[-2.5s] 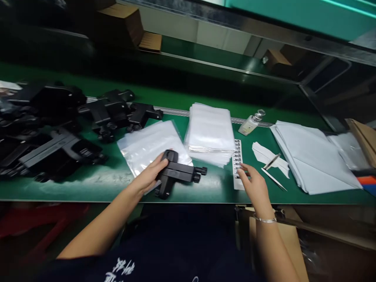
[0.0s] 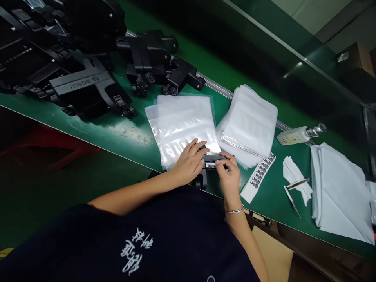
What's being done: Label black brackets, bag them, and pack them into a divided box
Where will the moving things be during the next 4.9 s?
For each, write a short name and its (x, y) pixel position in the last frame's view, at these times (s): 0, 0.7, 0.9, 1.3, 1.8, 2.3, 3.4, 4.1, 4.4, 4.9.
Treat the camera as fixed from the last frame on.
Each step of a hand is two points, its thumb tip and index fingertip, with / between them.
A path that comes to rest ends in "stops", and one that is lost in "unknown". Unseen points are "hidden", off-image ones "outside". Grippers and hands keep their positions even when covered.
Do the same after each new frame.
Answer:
black T-shaped bracket: (208, 161) (208, 161) (209, 162) (214, 164) (228, 165) (275, 186) (284, 185) (291, 193) (296, 198) hidden
small barcode label: (210, 165) (210, 165) (211, 165) (219, 167) (229, 171) hidden hidden hidden hidden hidden
clear plastic bag: (182, 132) (182, 132) (182, 132) (182, 132) (182, 132) (198, 149) (207, 169) (201, 160) (199, 160) (206, 157)
left hand: (202, 159)/(210, 151) (201, 161)/(209, 151) (202, 171)/(210, 168) (210, 175)/(217, 166) (195, 148)/(199, 135) (214, 185)/(223, 173) (217, 166)/(212, 165) (226, 193)/(234, 179) (224, 187)/(232, 174) (217, 172)/(213, 175)
right hand: (217, 161)/(216, 168) (216, 161)/(215, 168) (218, 162)/(217, 168) (220, 169)/(220, 155) (241, 182)/(233, 177) (281, 198)/(273, 182) (297, 206)/(286, 189) (305, 216)/(291, 195) (310, 223)/(295, 201) unknown

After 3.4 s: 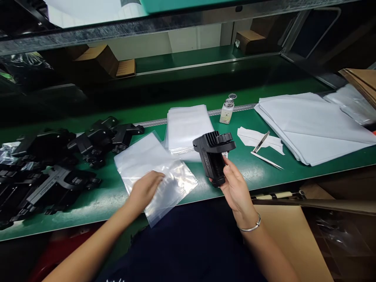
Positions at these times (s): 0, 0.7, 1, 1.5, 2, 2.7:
black T-shaped bracket: (213, 155) (219, 157) (220, 159) hidden hidden (187, 176)
clear plastic bag: (164, 184) (160, 180) (160, 181) (167, 174) (159, 178) (150, 182)
left hand: (161, 177)/(164, 178) (201, 193)/(204, 176) (198, 188)/(201, 173) (181, 180)/(181, 185) (169, 180)/(168, 184) (166, 188)/(164, 192)
right hand: (225, 164)/(220, 156) (233, 167)/(225, 158) (234, 170)/(227, 161) unknown

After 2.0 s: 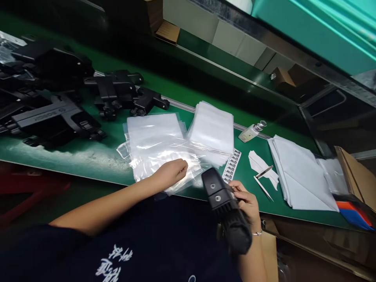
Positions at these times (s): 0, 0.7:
left hand: (185, 170)/(183, 175) (186, 178)/(183, 182)

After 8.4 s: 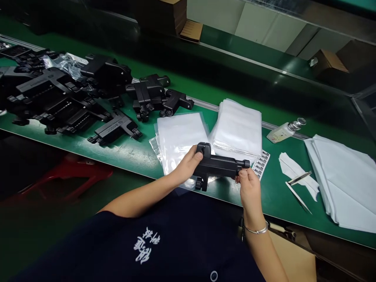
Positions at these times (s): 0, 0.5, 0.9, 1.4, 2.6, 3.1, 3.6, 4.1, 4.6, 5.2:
black T-shaped bracket: (216, 165) (216, 155) (237, 186) (243, 183) (211, 173) (210, 164) (209, 164) (209, 164) (205, 164) (207, 169)
strip of barcode labels: (260, 164) (260, 164) (260, 164) (260, 164) (260, 164) (257, 176) (260, 185) (260, 186) (258, 177) (258, 177)
small barcode label: hidden hidden hidden hidden hidden hidden (262, 189) (266, 190) (254, 178) (212, 174)
left hand: (201, 150)/(204, 149) (202, 139)/(211, 143) (241, 174)/(241, 156) (231, 195)/(241, 162) (209, 155)/(213, 161) (213, 161)/(210, 148) (261, 191)/(263, 183) (263, 196)/(263, 186) (196, 156)/(203, 149) (200, 164)/(209, 157)
right hand: (243, 171)/(236, 173) (238, 187)/(240, 168) (251, 177)/(235, 173) (263, 200)/(259, 177) (230, 187)/(234, 172) (254, 186)/(255, 191) (268, 193)/(263, 195) (271, 198)/(269, 197) (261, 180)/(258, 184) (217, 168)/(216, 174)

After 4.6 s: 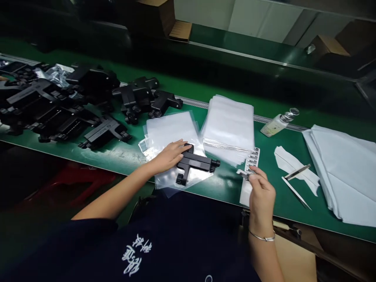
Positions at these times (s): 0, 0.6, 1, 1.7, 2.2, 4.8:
black T-shaped bracket: (193, 162) (195, 166) (194, 167) (199, 167) (208, 165) (234, 205)
small barcode label: (243, 173) (199, 171) (199, 172) (206, 170) (211, 169) hidden
clear plastic bag: (175, 150) (175, 150) (175, 150) (175, 150) (175, 153) (188, 153)
left hand: (183, 154)/(190, 147) (187, 162)/(197, 154) (187, 162)/(196, 153) (193, 174)/(200, 173) (176, 155)/(183, 148) (201, 164)/(199, 169)
right hand: (249, 175)/(247, 179) (204, 165)/(204, 171) (204, 165)/(203, 172) (208, 173)/(208, 158) (221, 178)/(216, 167) (241, 199)/(235, 192)

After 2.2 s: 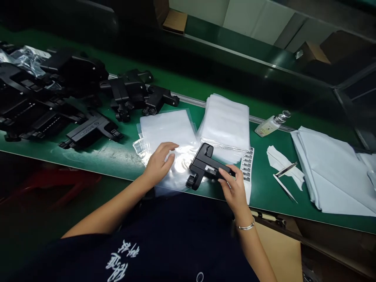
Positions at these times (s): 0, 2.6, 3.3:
black T-shaped bracket: (208, 166) (234, 205) (218, 166)
clear plastic bag: (172, 153) (186, 153) (178, 159)
left hand: (175, 156)/(182, 148) (200, 165)/(198, 170) (200, 177)/(197, 182)
right hand: (221, 178)/(216, 168) (241, 199)/(235, 192) (224, 181)/(222, 171)

